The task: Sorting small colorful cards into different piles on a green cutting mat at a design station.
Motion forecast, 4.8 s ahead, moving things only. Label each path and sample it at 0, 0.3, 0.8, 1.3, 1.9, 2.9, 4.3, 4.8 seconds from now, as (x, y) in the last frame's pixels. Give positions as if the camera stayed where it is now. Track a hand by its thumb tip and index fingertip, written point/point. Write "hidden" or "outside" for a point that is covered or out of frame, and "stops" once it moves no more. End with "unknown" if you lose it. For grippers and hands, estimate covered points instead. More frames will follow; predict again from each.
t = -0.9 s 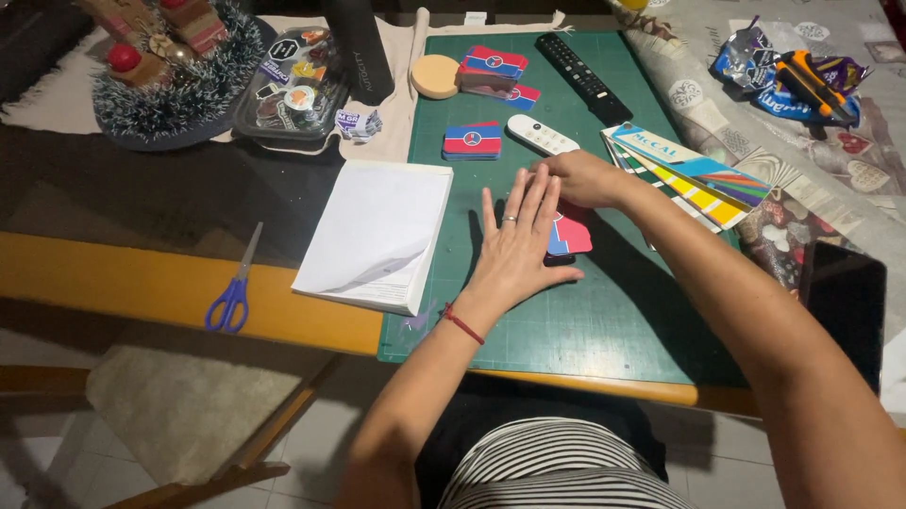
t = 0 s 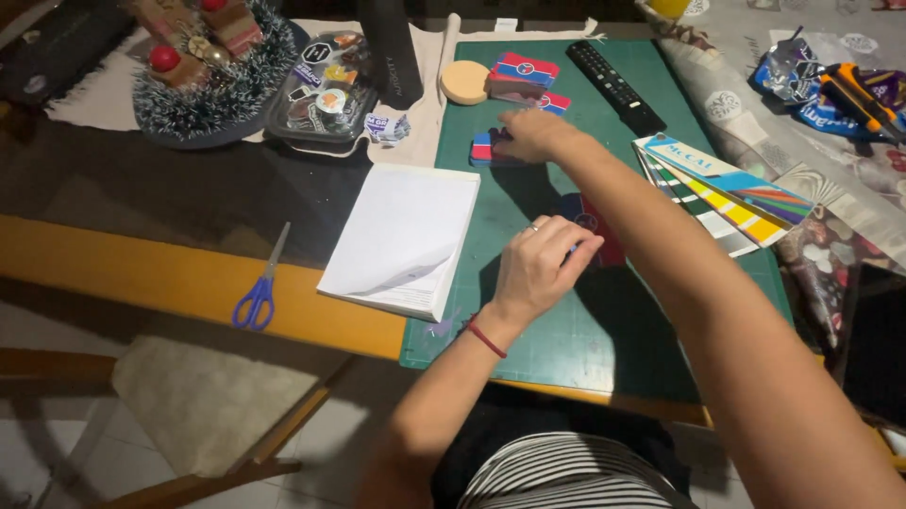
small stack of red and blue cards: (493, 148) (490, 148) (488, 147) (490, 147) (494, 147) (549, 182) (523, 217) (523, 216)
left hand: (598, 243)/(593, 243) (599, 241)/(592, 241) (599, 241)/(591, 240) (599, 240)/(592, 239) (602, 241)/(593, 239) (570, 177)/(561, 200) (528, 204)/(523, 201) (526, 202)/(521, 196)
right hand: (494, 153)/(500, 127) (481, 156)/(499, 136) (486, 171)/(495, 130) (488, 169)/(501, 126) (489, 168)/(501, 137) (542, 218)/(557, 146) (593, 209)/(612, 197) (555, 225)/(567, 227)

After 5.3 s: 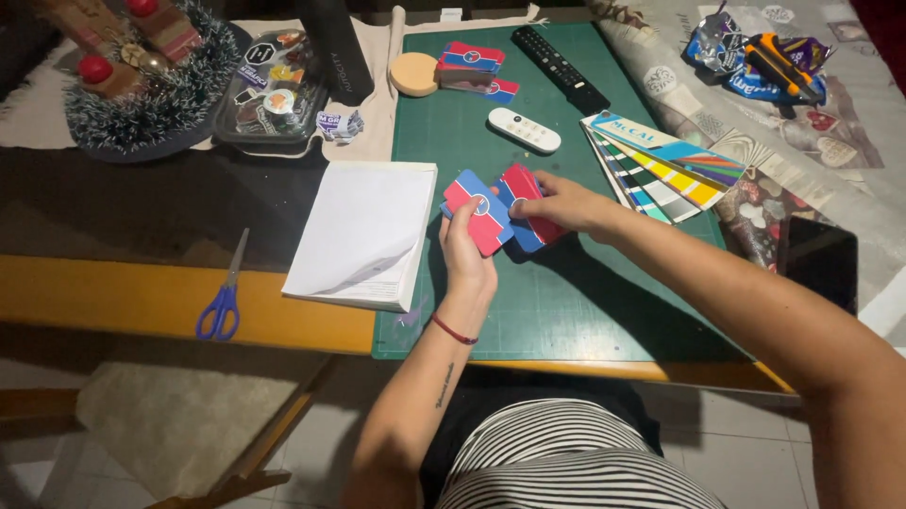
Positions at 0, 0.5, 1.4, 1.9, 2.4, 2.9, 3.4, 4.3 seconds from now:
small stack of red and blue cards: (478, 212) (480, 213) (477, 212) (502, 215) (503, 215) (501, 215) (500, 214) (487, 216)
thick stack of red and blue cards: (529, 208) (531, 203) (521, 209) (530, 201) (539, 193) (540, 193) (533, 195) (528, 139)
left hand: (477, 200)/(470, 189) (480, 198)/(474, 188) (480, 191)/(471, 198) (506, 204)/(498, 204) (507, 200)/(512, 160) (502, 205)/(507, 163) (503, 204)/(508, 165) (486, 201)/(496, 193)
right hand: (512, 211)/(519, 188) (523, 210)/(527, 161) (522, 231)/(511, 183) (531, 230)/(527, 192) (525, 206)/(537, 161) (523, 218)/(559, 142) (527, 222)/(525, 170) (520, 148)/(525, 108)

